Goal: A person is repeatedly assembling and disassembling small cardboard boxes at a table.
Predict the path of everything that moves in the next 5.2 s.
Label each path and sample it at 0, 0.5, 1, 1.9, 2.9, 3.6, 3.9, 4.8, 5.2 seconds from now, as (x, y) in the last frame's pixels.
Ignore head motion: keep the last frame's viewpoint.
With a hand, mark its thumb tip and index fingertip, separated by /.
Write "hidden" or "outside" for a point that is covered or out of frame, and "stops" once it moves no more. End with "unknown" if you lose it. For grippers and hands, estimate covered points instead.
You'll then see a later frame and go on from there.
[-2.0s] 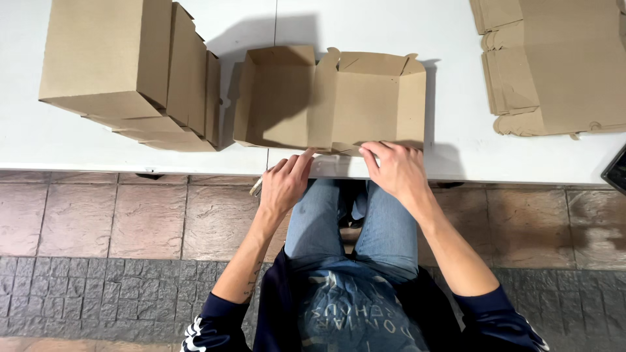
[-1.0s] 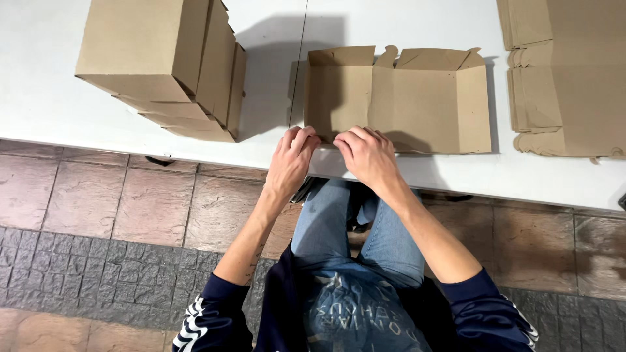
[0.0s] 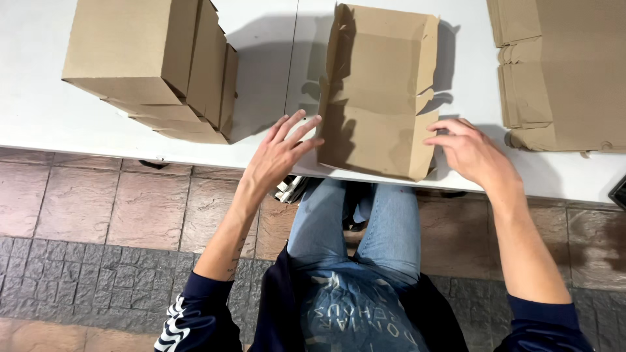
brown cardboard clamshell box: (379, 93) (392, 84) (368, 84) (382, 104) (600, 58) (591, 61) (608, 51) (598, 51) (598, 51)
left hand: (299, 142)/(319, 140) (385, 157)/(379, 155) (404, 151)/(402, 150) (376, 168)/(387, 169) (369, 164)/(369, 141) (369, 165)/(367, 143) (370, 164)/(369, 144) (373, 162)/(367, 147) (201, 93)/(71, 96)
right hand: (447, 144)/(430, 148) (393, 174)/(395, 172) (419, 158)/(419, 156) (438, 174)/(430, 153) outside (625, 112)/outside (561, 53)/(593, 27) (566, 78)/(590, 63) (531, 92)/(523, 91)

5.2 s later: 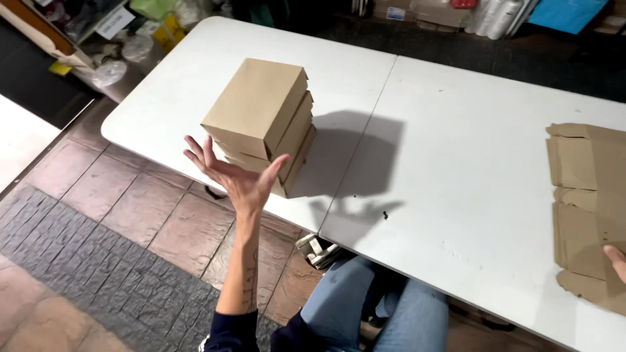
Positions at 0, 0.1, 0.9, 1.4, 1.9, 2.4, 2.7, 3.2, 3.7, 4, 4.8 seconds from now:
brown cardboard clamshell box: (256, 103) (258, 100) (404, 218) (417, 216) (422, 210) (431, 219) (434, 204) (433, 203) (433, 208) (435, 207) (440, 205)
left hand: (288, 155)/(212, 136) (274, 145)/(197, 120) (361, 261)/(349, 184) (380, 218)/(371, 188) (407, 265)/(413, 249) (382, 238)/(382, 232) (390, 239)/(391, 237) (391, 240)/(392, 238) (389, 237)/(388, 235) (391, 236)/(391, 235) (393, 233)/(393, 232)
right hand: (595, 235)/(585, 231) (565, 229)/(570, 218) (443, 200)/(455, 207) (458, 226)/(477, 209) (435, 262)/(426, 240) (441, 313)/(456, 266) (435, 269)/(434, 248) (407, 244)/(408, 249) (403, 241)/(406, 250) (405, 246)/(411, 252) (408, 247)/(415, 252)

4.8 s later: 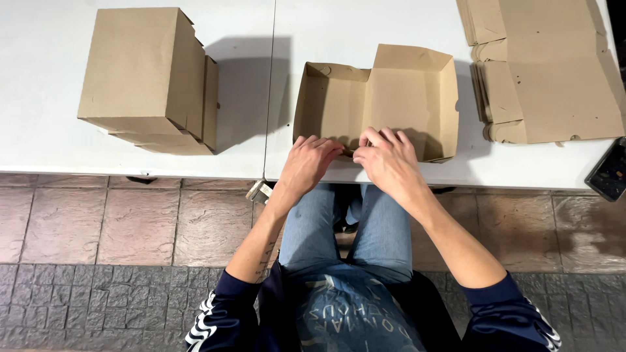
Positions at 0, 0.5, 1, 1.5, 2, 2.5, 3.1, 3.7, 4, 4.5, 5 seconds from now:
brown cardboard clamshell box: (376, 106) (385, 113) (386, 107) (362, 90) (343, 84) (331, 80) (328, 85) (328, 88) (330, 86) (337, 97) (366, 98)
left hand: (339, 152)/(339, 150) (309, 155)/(311, 151) (310, 148)/(310, 147) (305, 168)/(315, 162) (310, 152)/(322, 148) (349, 147)/(350, 144) (342, 149)/(351, 146) (312, 152)/(323, 139) (320, 144)/(325, 139) (314, 152)/(316, 147) (280, 150)/(285, 143)
right hand: (358, 160)/(365, 162) (341, 163)/(342, 151) (329, 147)/(338, 151) (360, 162)/(365, 167) (397, 138)/(392, 126) (371, 160)/(368, 160) (395, 166)/(396, 157) (356, 146)/(356, 146) (346, 144)/(347, 144) (364, 152)/(361, 152) (401, 147)/(391, 134)

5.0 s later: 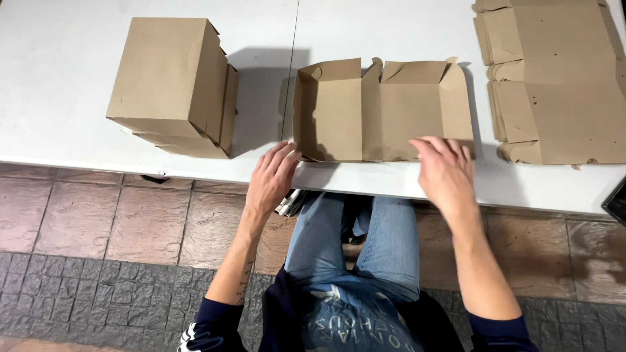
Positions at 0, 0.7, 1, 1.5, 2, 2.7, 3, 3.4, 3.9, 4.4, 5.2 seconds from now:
brown cardboard clamshell box: (381, 112) (388, 111) (392, 109) (386, 115) (385, 93) (381, 99) (389, 104) (618, 16) outside outside (625, 54)
left hand: (295, 158)/(300, 152) (309, 155)/(312, 153) (302, 169)/(306, 165) (291, 148)/(314, 143) (363, 164)/(359, 162) (367, 167)/(369, 164) (357, 174)/(366, 174) (365, 168)/(368, 159) (358, 170)/(360, 155) stops
right hand: (414, 162)/(405, 149) (329, 153)/(329, 153) (348, 166)/(343, 166) (424, 174)/(409, 179) (384, 178)/(383, 172) (392, 192)/(397, 187) (414, 185)/(406, 164) (471, 112)/(480, 122) (612, 107)/outside (619, 109)/outside (606, 123)/outside

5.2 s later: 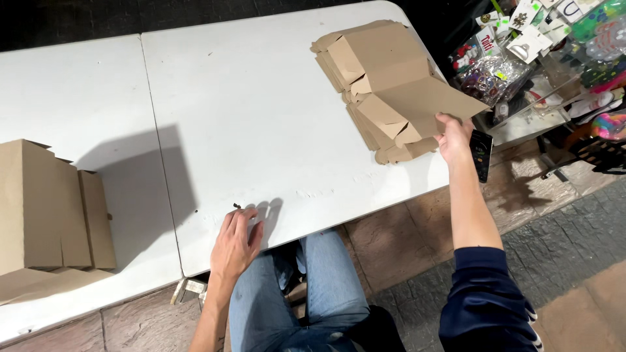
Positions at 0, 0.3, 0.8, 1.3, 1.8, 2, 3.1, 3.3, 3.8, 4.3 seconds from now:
brown cardboard clamshell box: (399, 83) (398, 85) (398, 82) (398, 75) (389, 103) stops
brown cardboard clamshell box: (20, 210) (20, 210) (20, 210) (20, 210) (20, 210) (20, 210) outside outside (122, 217) (254, 206)
left hand: (260, 225)/(255, 216) (260, 224)/(255, 216) (264, 224)/(258, 214) (264, 222)/(258, 213) (231, 226)/(228, 222) (148, 236)/(123, 244) outside outside (105, 324)/(66, 271) (233, 272)/(219, 223)
right hand: (433, 114)/(461, 115) (434, 121)/(460, 117) (390, 83)/(398, 63) (369, 84)/(371, 69) (336, 117)/(348, 105) (310, 172)/(316, 156) (269, 252)/(267, 232) (269, 252)/(267, 233) (250, 250)/(242, 239) (271, 216)/(272, 186)

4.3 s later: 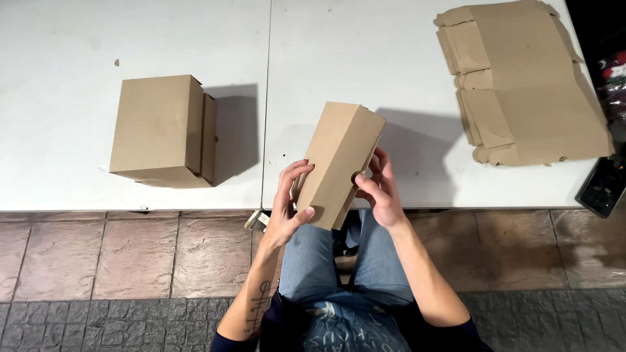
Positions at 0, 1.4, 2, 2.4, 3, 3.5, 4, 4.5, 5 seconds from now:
brown cardboard clamshell box: (337, 164) (332, 156) (338, 157) (361, 162) (343, 151) (339, 152) (337, 137) (327, 126) (331, 116)
left hand: (315, 212)/(311, 167) (260, 167)/(270, 146) (264, 180)/(285, 170) (297, 201)/(316, 168) (306, 208)/(310, 176) (288, 173)/(306, 174) (298, 170)/(243, 165) (348, 183)/(354, 182) (360, 176)/(359, 176)
right hand: (358, 175)/(365, 148) (394, 170)/(400, 143) (403, 170)/(419, 139) (396, 175)/(411, 141) (380, 184)/(424, 151) (393, 184)/(418, 152) (398, 157)/(413, 143) (377, 177)/(383, 172) (381, 186)/(376, 183)

